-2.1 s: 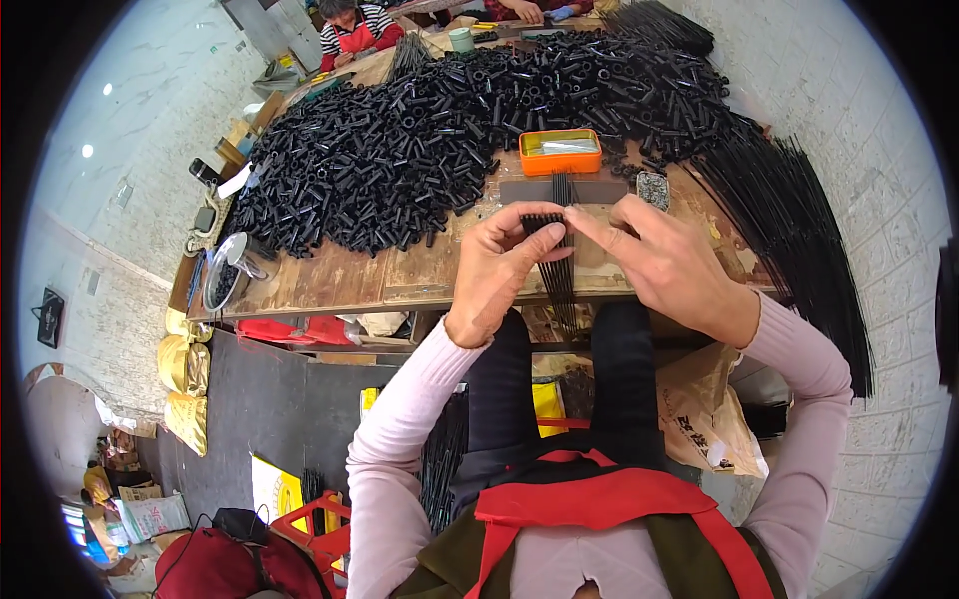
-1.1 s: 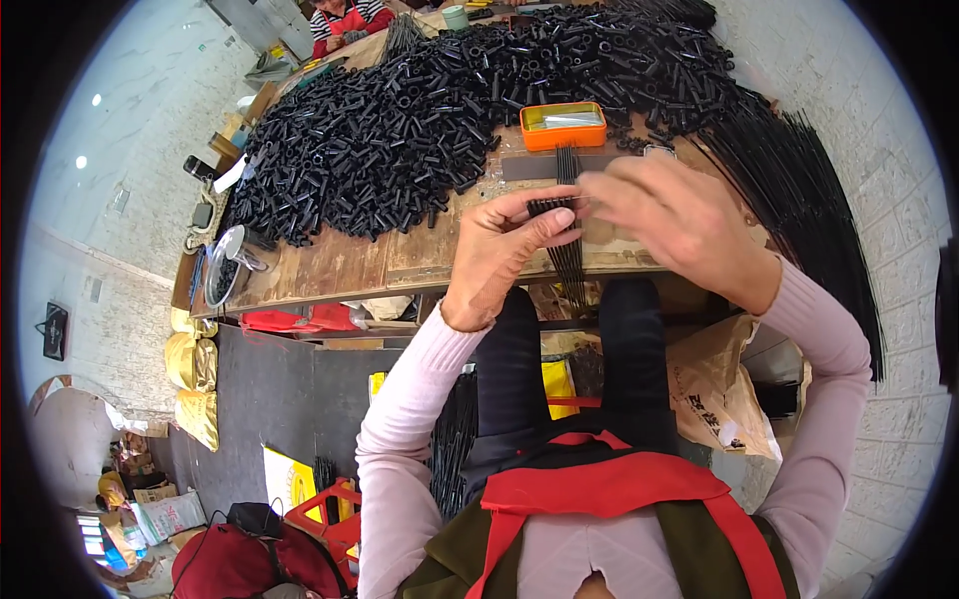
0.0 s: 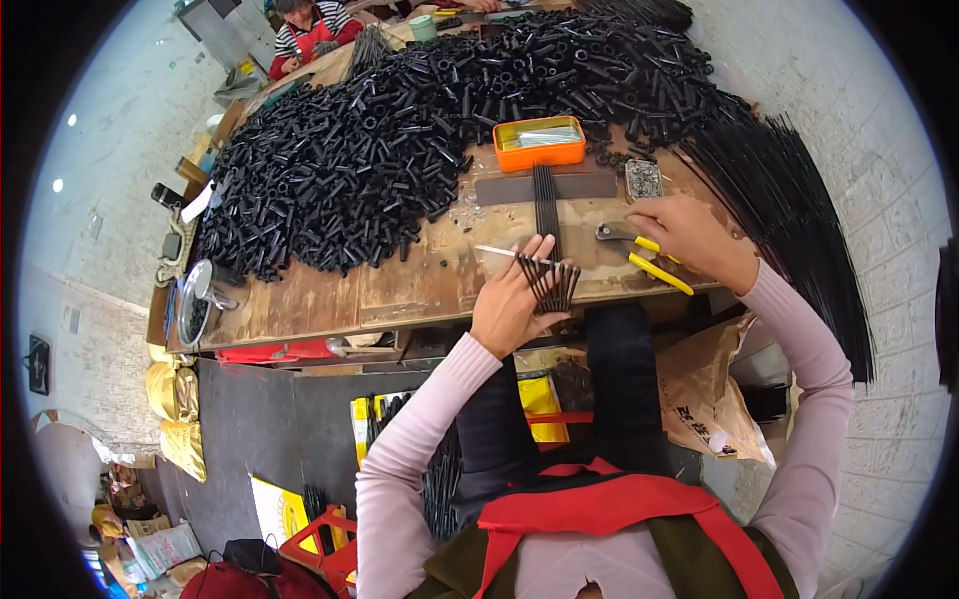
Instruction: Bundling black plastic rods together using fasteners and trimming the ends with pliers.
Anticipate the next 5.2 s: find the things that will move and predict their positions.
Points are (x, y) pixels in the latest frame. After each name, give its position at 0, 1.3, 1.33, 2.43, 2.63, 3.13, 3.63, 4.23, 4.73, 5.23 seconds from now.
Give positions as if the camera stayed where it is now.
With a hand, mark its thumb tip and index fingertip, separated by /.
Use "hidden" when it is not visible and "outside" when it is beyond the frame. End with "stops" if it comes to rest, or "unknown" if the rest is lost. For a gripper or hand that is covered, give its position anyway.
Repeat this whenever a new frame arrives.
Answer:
bundle of black rods: (548, 247) (552, 242) (552, 242) (552, 240) (551, 240) (551, 240) (552, 236) (552, 311) stops
thin metal wire: (524, 258) (558, 330) (557, 330) (558, 322) (557, 318) (573, 318) (564, 308) (529, 487) (536, 488) (544, 487)
thin metal wire: hidden hidden hidden hidden hidden hidden (540, 136) (544, 184) stops
left hand: (560, 317)/(572, 258) (569, 318)/(582, 262) (569, 318)/(582, 262) (569, 320)/(585, 259) (566, 322)/(584, 259) (550, 322)/(583, 257) (569, 322)/(586, 259) (531, 316)/(581, 279) (532, 317)/(583, 277) unknown
right hand: (641, 217)/(635, 211) (584, 183)/(568, 171) (584, 183)/(568, 170) (570, 170)/(565, 163) (587, 168)/(582, 159) (575, 166)/(564, 160) (556, 132)/(557, 133) (591, 182)/(573, 173) stops

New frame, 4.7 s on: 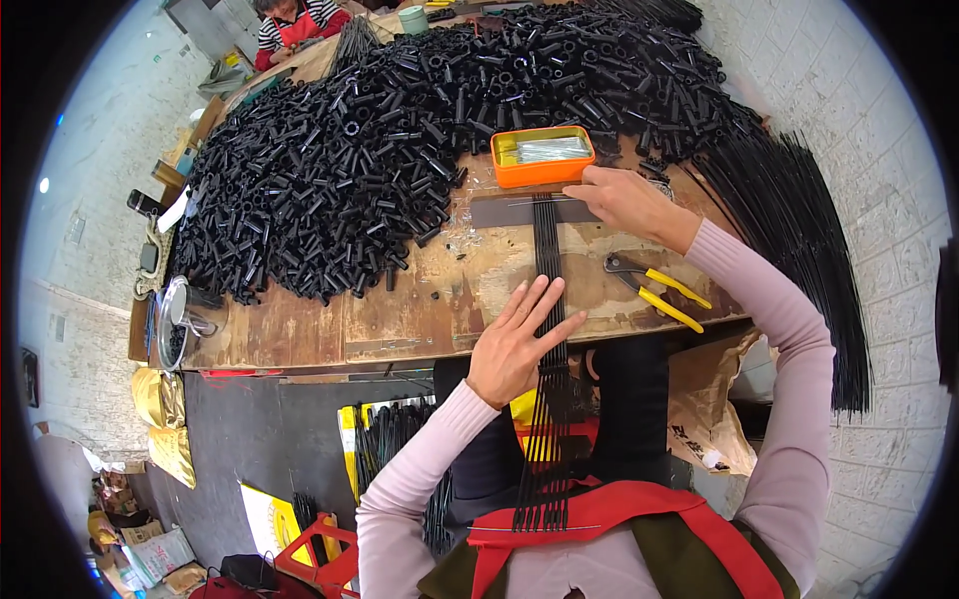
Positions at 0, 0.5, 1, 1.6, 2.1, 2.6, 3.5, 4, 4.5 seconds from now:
bundle of black rods: (551, 347) (553, 349) (554, 350) (554, 351) (555, 347) (575, 286) (578, 320) (579, 336) (586, 372)
thin metal wire: (535, 529) (542, 528) (550, 527) (560, 524) (554, 493) hidden hidden hidden hidden
right hand: (592, 202)/(570, 189) (596, 201)/(573, 191) (568, 190)/(559, 186) (559, 191)/(553, 186) (585, 190)/(572, 173) (567, 353)/(549, 346) (599, 340)/(599, 315) (582, 364)/(567, 393) (578, 366)/(572, 357)

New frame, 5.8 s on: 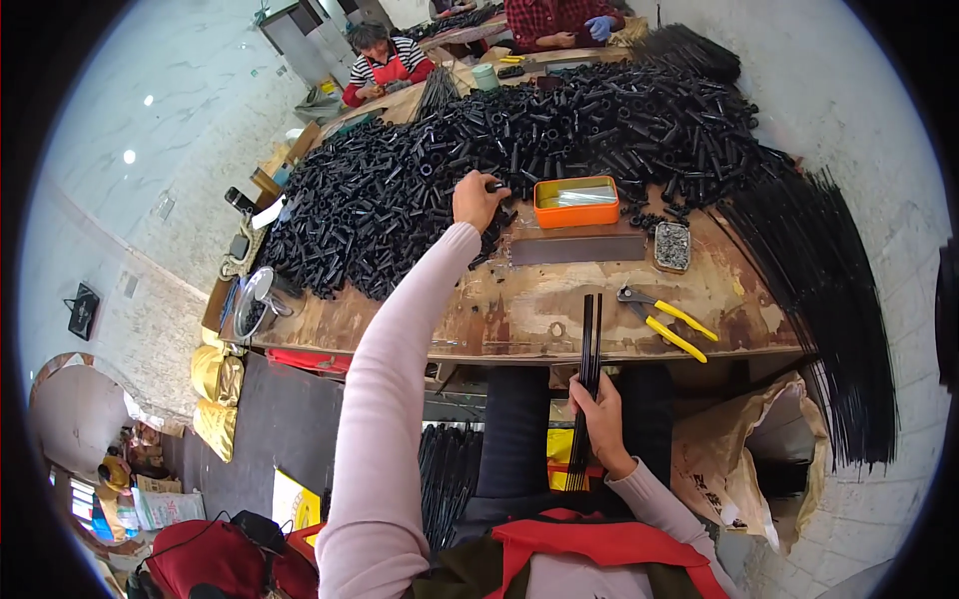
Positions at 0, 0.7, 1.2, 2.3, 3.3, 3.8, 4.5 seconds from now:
bundle of black rods: (589, 382) (581, 385) (566, 486) (561, 529) stops
thin metal wire: hidden hidden (561, 412) (568, 424) stops
thin metal wire: hidden hidden (560, 403) (569, 416) stops
black plastic sleeve: (493, 186) (561, 265) (472, 289) (488, 413) (495, 427) stops
left hand: (510, 195)/(496, 184) (591, 288)/(604, 284) (525, 311)/(528, 295) (502, 392)/(513, 385) (519, 418)/(534, 415) (523, 418)/(533, 399) (526, 422)/(533, 410)
right hand: (573, 385)/(574, 383) (621, 370)/(570, 376) (558, 457)/(556, 458) (553, 472)/(553, 470) stops

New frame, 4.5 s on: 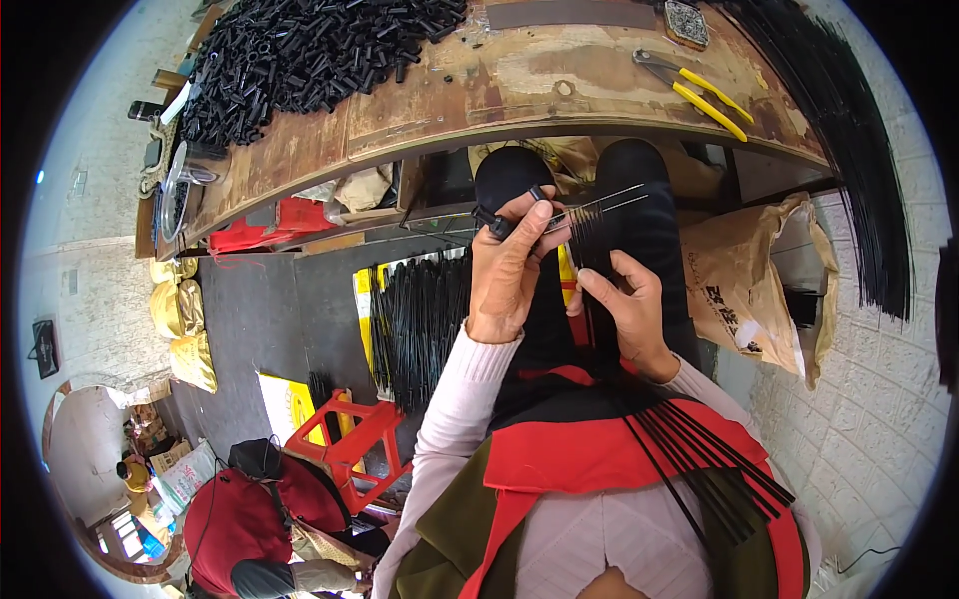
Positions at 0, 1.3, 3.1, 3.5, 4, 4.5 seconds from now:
thin metal wire: (596, 213) (592, 206) (592, 210) (586, 209) (591, 210) (575, 215)
thin metal wire: (595, 201) (589, 196) (589, 199) (582, 201) (587, 200) (571, 205)
black plastic sleeve: (493, 223) (494, 241) (515, 225) (510, 223) (507, 223) (490, 165)
small black plastic cap: (539, 196) (549, 199) (557, 195) (552, 201) (559, 196) (542, 205)
left hand: (540, 209)/(545, 195) (539, 225)/(545, 200) (554, 221)/(570, 213) (546, 222)/(563, 218) (536, 198)/(562, 183) (520, 136)/(574, 143)
right hand: (582, 275)/(578, 271) (575, 274)/(572, 263) (584, 258)/(573, 248) (583, 259)/(567, 249) (584, 257)/(565, 234) (574, 264)/(555, 245)

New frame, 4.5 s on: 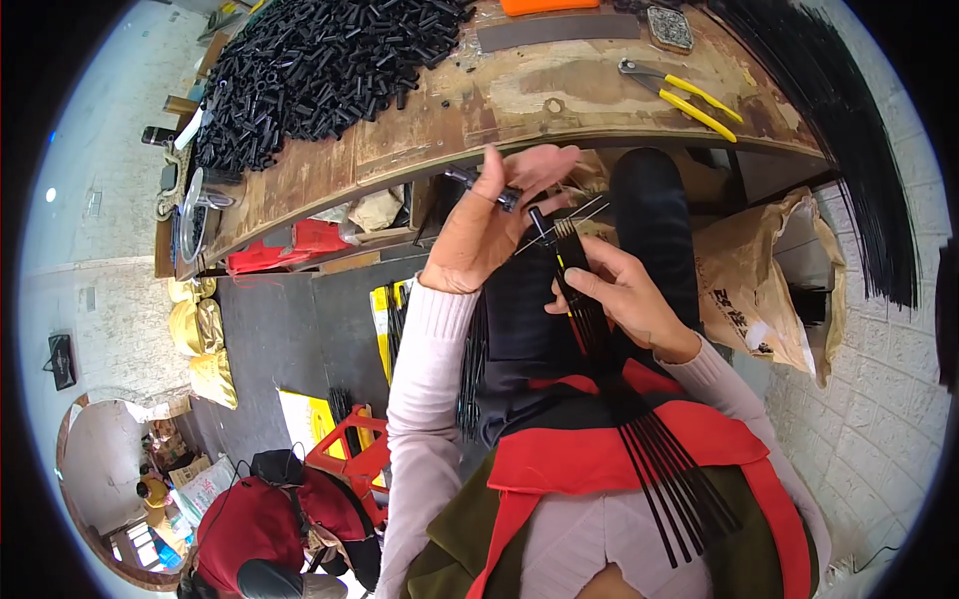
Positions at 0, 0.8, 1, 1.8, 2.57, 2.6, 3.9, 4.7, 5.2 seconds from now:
bundle of black rods: (605, 367) (598, 367) (600, 366) (607, 368) (602, 371) (602, 370) (519, 273) (513, 250) (513, 265)
thin metal wire: (569, 228) (568, 225) (571, 226) (578, 220) (572, 222) (573, 222) (536, 217) (522, 189) hidden
thin metal wire: (565, 219) (563, 219) (566, 218) (573, 214) (570, 215) (570, 214) (529, 214) (518, 186) hidden
black plastic sleeve: (484, 186) (520, 185) (525, 183) (540, 184) (529, 193) (529, 192) (470, 193) (458, 173) (461, 186)
left hand: (509, 157)/(562, 159) (529, 195)/(538, 177) (538, 198)/(534, 177) (543, 201)/(547, 179) (545, 242)/(497, 182) (544, 242)/(497, 181) (499, 251)/(484, 207) (480, 238)/(482, 183) (492, 239)/(494, 196)
right hand: (571, 275)/(552, 257) (569, 273)/(550, 246) (572, 271)/(553, 244) (580, 265)/(557, 240) (570, 268)/(549, 245) (570, 268)/(549, 245) (537, 267)/(532, 239) (527, 244)/(518, 236) (538, 253)/(520, 245)

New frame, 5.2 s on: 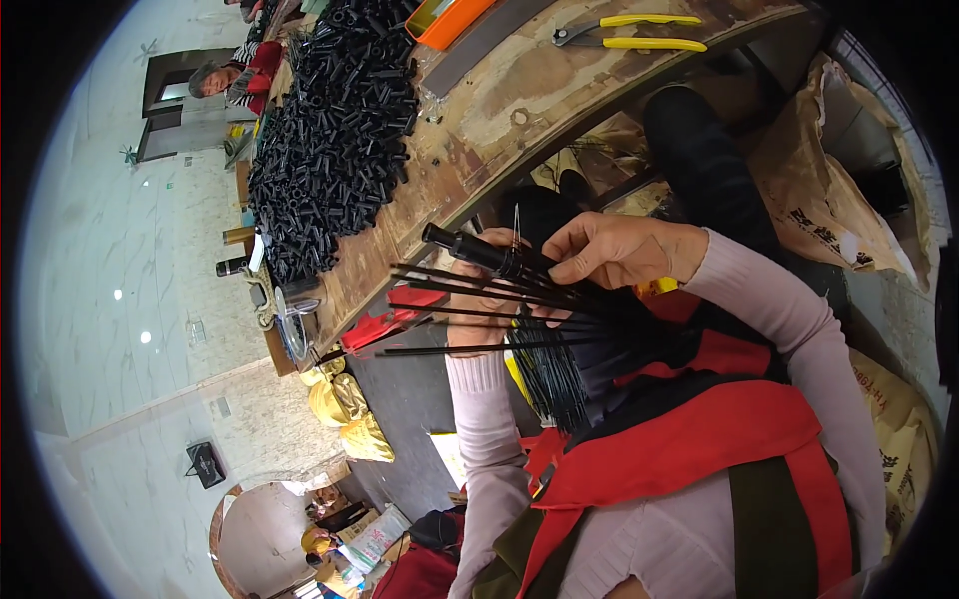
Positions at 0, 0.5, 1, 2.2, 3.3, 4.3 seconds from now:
bundle of black rods: (539, 295) (508, 264) (501, 276) (504, 268) (514, 242) (537, 280)
black plastic sleeve: (462, 246) (467, 198) (472, 209) (475, 217) (518, 213) (513, 238)
yellow-handled pliers: (626, 33) (626, 33) (626, 33) (626, 33) (626, 33) (665, 259)
left hand: (507, 281)/(502, 235) (514, 246)/(507, 222) (530, 253)/(516, 230) (543, 244)/(533, 219) (568, 241)/(571, 225) (584, 281)/(598, 230)
right hand: (555, 276)/(541, 272) (550, 259)/(543, 249) (552, 260)/(543, 240) (561, 259)/(556, 241) (645, 48)/(629, 7) (716, 262)/(651, 220)

